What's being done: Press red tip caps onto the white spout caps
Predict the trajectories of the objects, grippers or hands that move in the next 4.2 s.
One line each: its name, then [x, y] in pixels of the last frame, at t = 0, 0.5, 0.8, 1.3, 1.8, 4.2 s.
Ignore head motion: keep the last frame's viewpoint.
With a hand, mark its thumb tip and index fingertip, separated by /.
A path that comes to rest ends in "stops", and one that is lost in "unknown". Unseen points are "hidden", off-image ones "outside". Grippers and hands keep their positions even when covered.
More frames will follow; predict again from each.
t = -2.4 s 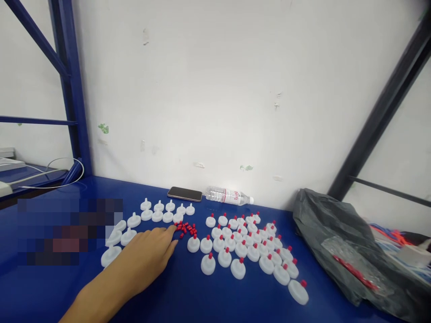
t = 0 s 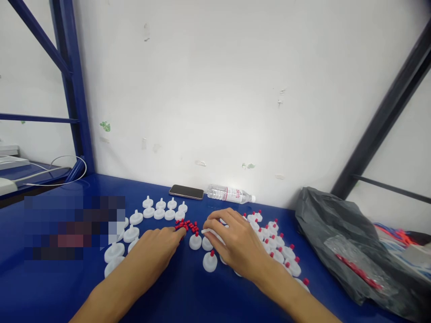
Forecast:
white spout cap: [207, 232] [202, 238] [204, 236] [208, 237] [206, 234] [197, 228]
left hand: [171, 240]/[179, 242] [176, 238]/[181, 235] [188, 235]/[192, 237] [194, 233]/[197, 236] [189, 234]/[188, 245] [190, 227]/[194, 229]
right hand: [208, 230]/[205, 230] [203, 239]/[198, 235] [201, 240]/[202, 229] [199, 246]/[199, 233] [199, 246]/[200, 225] unknown

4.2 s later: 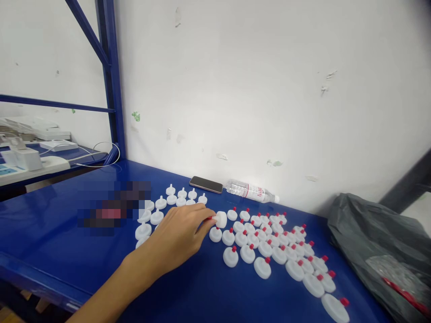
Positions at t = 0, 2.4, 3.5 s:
white spout cap: [220, 220] [221, 223] [206, 258]
red tip cap: [213, 218] [214, 221] [200, 254]
left hand: [214, 218]/[217, 221] [215, 223]/[216, 225] [203, 248]/[185, 268]

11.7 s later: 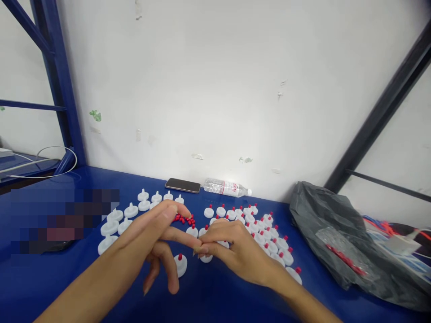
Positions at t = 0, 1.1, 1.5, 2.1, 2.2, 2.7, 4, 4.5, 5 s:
left hand: [185, 205]/[190, 216] [181, 205]/[179, 208] [187, 225]/[176, 216] [196, 244]/[165, 212] [196, 238]/[168, 213] [190, 229]/[174, 225] [182, 319]/[205, 282] [192, 254]/[168, 288] [184, 234]/[165, 258]
right hand: [196, 248]/[193, 264] [216, 213]/[199, 252] [210, 218]/[209, 258] [209, 218]/[207, 258] [209, 218]/[206, 258] [209, 220]/[206, 259] [205, 223]/[203, 256] [208, 219]/[197, 242] [204, 260]/outside

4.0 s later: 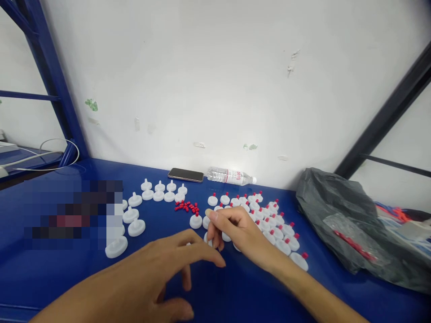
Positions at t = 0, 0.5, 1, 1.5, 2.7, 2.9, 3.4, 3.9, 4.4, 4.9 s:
white spout cap: [136, 228] [136, 228] [136, 228] [136, 228] [136, 228] [136, 228] [136, 228] [154, 232] [161, 229] [166, 213]
left hand: [187, 302]/[209, 267] [195, 241]/[172, 273] [186, 222]/[168, 245] [186, 226]/[171, 245] [162, 193]/[159, 203] [161, 190]/[152, 210] [137, 209]/[141, 207] [151, 224]/[155, 231] [161, 231]/[163, 229] [168, 215]/[170, 212]
right hand: [207, 211]/[206, 243] [210, 207]/[200, 229] [206, 248]/[238, 318] [211, 229]/[227, 281] [212, 205]/[213, 216] [208, 209]/[210, 211] [208, 213]/[202, 212] [201, 208]/[197, 212] [202, 210]/[201, 214] [201, 206]/[200, 209]

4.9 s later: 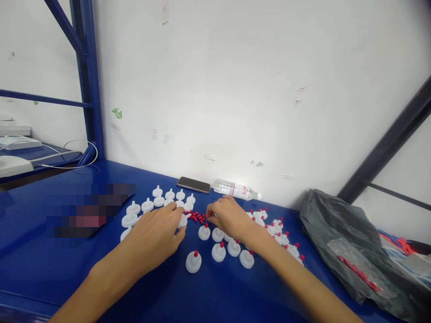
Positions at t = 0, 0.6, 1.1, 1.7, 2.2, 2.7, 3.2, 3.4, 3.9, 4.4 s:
white spout cap: [181, 221] [193, 226] [201, 220] [208, 224] [213, 203] [207, 207] stops
red tip cap: [206, 223] [203, 220] [211, 219] [212, 206] [212, 199] hidden hidden hidden hidden hidden
white spout cap: [130, 251] [130, 251] [130, 251] [130, 251] [130, 251] [150, 243] [165, 237] [169, 235] [177, 220] [183, 217]
left hand: [182, 223]/[182, 220] [193, 228]/[195, 226] [209, 227]/[210, 212] [224, 238]/[220, 217] [156, 213]/[157, 212] unknown
right hand: [211, 217]/[209, 220] [204, 222]/[202, 222] [210, 223]/[209, 220] [208, 234]/[210, 236] [211, 200]/[210, 198] [204, 204]/[202, 204] [203, 213]/[204, 215] [206, 214]/[204, 217] [209, 203]/[201, 200] [191, 213]/[190, 214]

